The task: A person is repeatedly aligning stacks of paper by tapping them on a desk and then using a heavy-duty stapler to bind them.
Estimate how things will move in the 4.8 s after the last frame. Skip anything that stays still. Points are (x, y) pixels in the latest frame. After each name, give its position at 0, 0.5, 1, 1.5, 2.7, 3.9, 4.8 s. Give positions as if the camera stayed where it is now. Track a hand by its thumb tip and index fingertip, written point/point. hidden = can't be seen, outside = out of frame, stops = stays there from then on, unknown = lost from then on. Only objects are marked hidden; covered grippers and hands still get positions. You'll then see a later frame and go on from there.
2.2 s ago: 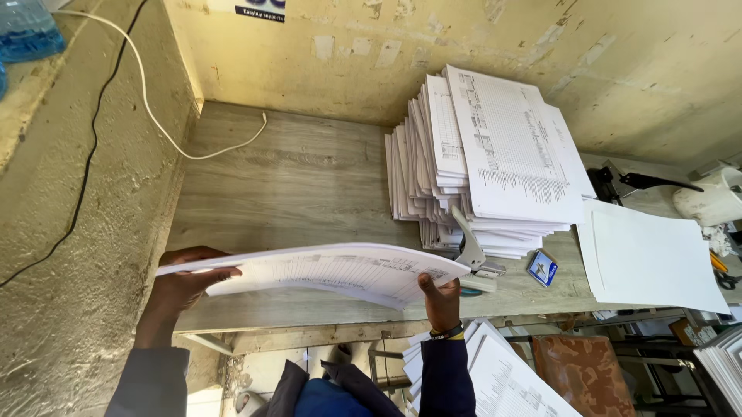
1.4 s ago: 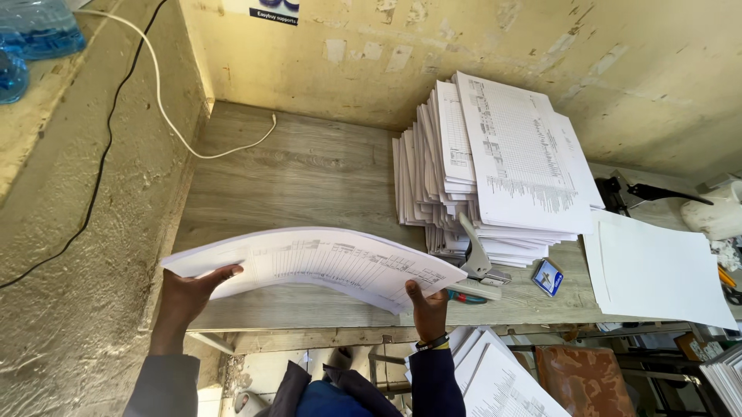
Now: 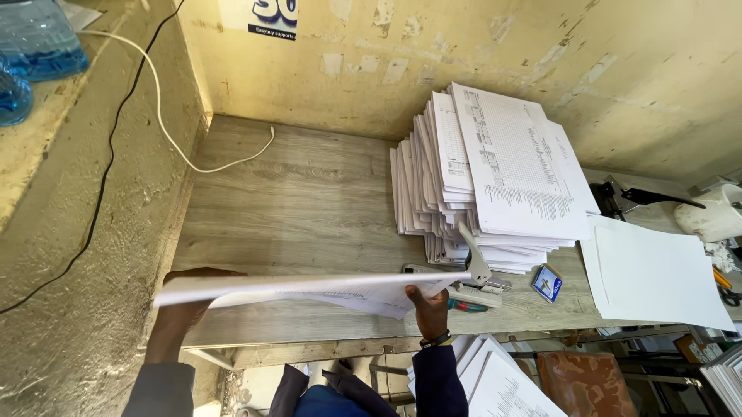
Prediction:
sheaf of printed forms: (315, 290) (324, 274) (321, 260) (318, 261) (282, 297) (278, 313) (281, 346)
heavy-duty grey stapler: (475, 278) (475, 278) (475, 278) (475, 278) (475, 278) (450, 280) (331, 218)
left hand: (236, 298)/(237, 276) (242, 293)/(238, 285) (241, 284)/(233, 279) (247, 278)/(224, 262) (218, 307)/(200, 311) (217, 325)/(192, 306) (219, 374)/(208, 388)
right hand: (408, 288)/(423, 266) (399, 292)/(406, 281) (411, 284)/(420, 268) (408, 282)/(421, 263) (367, 286)/(368, 277) (474, 251)/(477, 236) (353, 172)/(356, 173)

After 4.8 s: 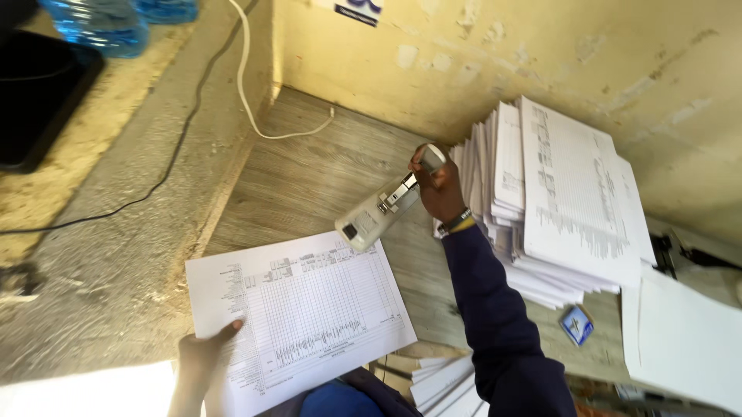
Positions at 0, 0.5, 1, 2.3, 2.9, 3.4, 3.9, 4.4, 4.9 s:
sheaf of printed forms: (301, 319) (293, 319) (287, 307) (319, 279) (330, 277) (338, 277) (342, 276) (329, 278) (317, 289)
heavy-duty grey stapler: (385, 206) (373, 206) (387, 189) (387, 189) (384, 177) (384, 177) (394, 181) (387, 174) (387, 188)
left hand: (242, 329)/(229, 339) (235, 352)/(222, 360) (229, 345)/(221, 368) (277, 319)/(260, 345) (291, 319)/(258, 356) (300, 313)/(283, 335) (303, 313)/(296, 331) (302, 311)/(283, 338) (297, 318)/(272, 350)
right hand: (414, 167)/(416, 169) (388, 180)/(374, 168) (389, 322)/(376, 340) (409, 283)/(414, 304) (384, 189)/(374, 181) (384, 190)/(374, 179) (370, 173)/(369, 190) (348, 195)/(350, 209) (339, 211)/(341, 218)

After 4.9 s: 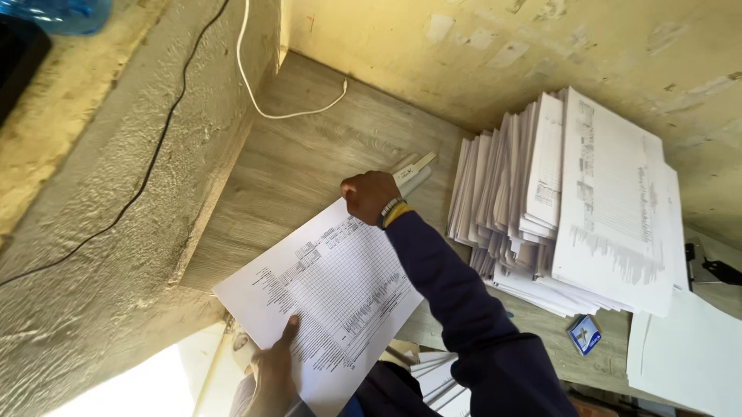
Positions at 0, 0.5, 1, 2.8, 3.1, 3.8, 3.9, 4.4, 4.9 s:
sheaf of printed forms: (322, 301) (328, 296) (318, 288) hidden outside outside stops
sheaf of printed forms: (612, 195) (612, 195) (612, 195) (612, 195) (612, 195) (626, 193) (619, 193) (614, 216) (426, 251)
left hand: (299, 319)/(272, 345) (287, 311)/(255, 342) (268, 303)/(253, 301) (368, 279)/(364, 267) (388, 234)/(370, 192) (392, 205)/(367, 175) (393, 206)/(367, 175) (394, 222)/(367, 182) (290, 239)/(307, 221)
right hand: (350, 202)/(352, 209) (381, 160)/(380, 172) (403, 315)/(362, 350) unknown

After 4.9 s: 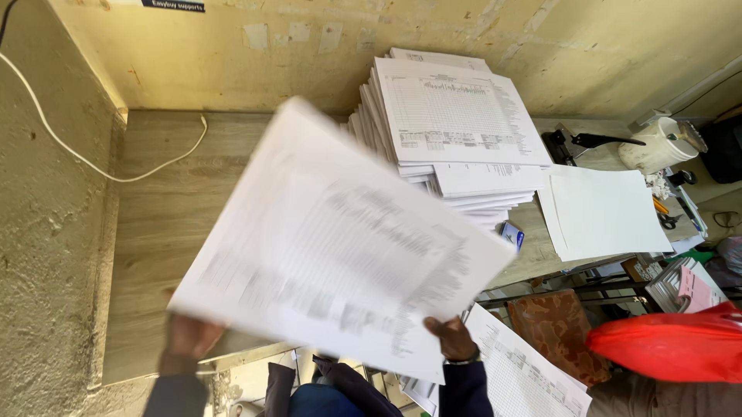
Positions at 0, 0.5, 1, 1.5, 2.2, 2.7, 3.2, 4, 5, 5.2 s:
sheaf of printed forms: (342, 243) (271, 332) (274, 281) (290, 278) (274, 274) (285, 248) (305, 259) (277, 265) (226, 271) (258, 259)
left hand: (200, 292)/(212, 269) (175, 337)/(184, 328) (174, 319)/(175, 307) (188, 316)/(180, 302) (187, 316)/(139, 325) (200, 289)/(176, 289) (220, 300)/(204, 291) (202, 304)/(147, 312) (309, 260)/(305, 265) (250, 260)/(283, 230)
right hand: (422, 324)/(447, 340) (370, 324)/(357, 312) (383, 280)/(376, 280) (398, 280)/(398, 268) (386, 269)/(408, 289) (393, 250)/(385, 253) (390, 263)/(389, 254) (374, 257)/(372, 245) (365, 264)/(361, 260) (382, 275)/(378, 265)

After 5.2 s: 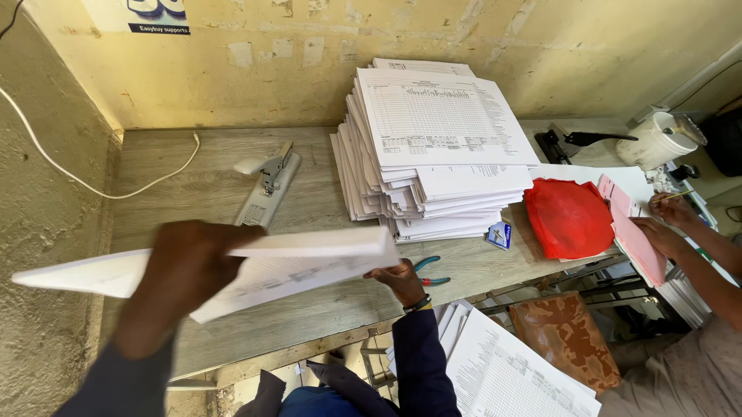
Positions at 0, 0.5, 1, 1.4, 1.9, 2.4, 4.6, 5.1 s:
sheaf of printed forms: (249, 266) (257, 234) (249, 248) (258, 230) (278, 243) (279, 246) (271, 253) (272, 259)
left hand: (233, 264)/(264, 234) (197, 260)/(180, 254) (211, 285)/(183, 273) (211, 275)/(181, 271) (224, 286)/(206, 279) (221, 290)/(209, 282) outside outside
right hand: (373, 279)/(368, 269) (339, 246)/(333, 238) (333, 264)/(335, 278) (336, 256)/(332, 259) (343, 267)/(346, 281) (342, 268)/(347, 283) (343, 266)/(342, 277) (343, 269)/(339, 274)

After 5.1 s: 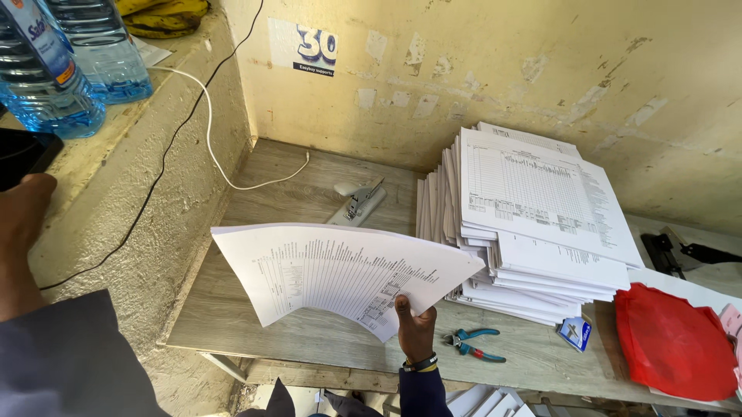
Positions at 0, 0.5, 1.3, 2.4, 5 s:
sheaf of printed forms: (342, 272) (345, 272) (371, 258) (374, 273) (359, 279)
left hand: (27, 183)/(27, 191) (172, 316)/(78, 220) (292, 272)/(289, 273) (281, 253)/(288, 243) (266, 262)/(269, 239)
right hand: (402, 304)/(397, 307) (406, 304)/(402, 311) (410, 301)/(406, 315) (401, 308)/(426, 302) (395, 298)/(435, 294)

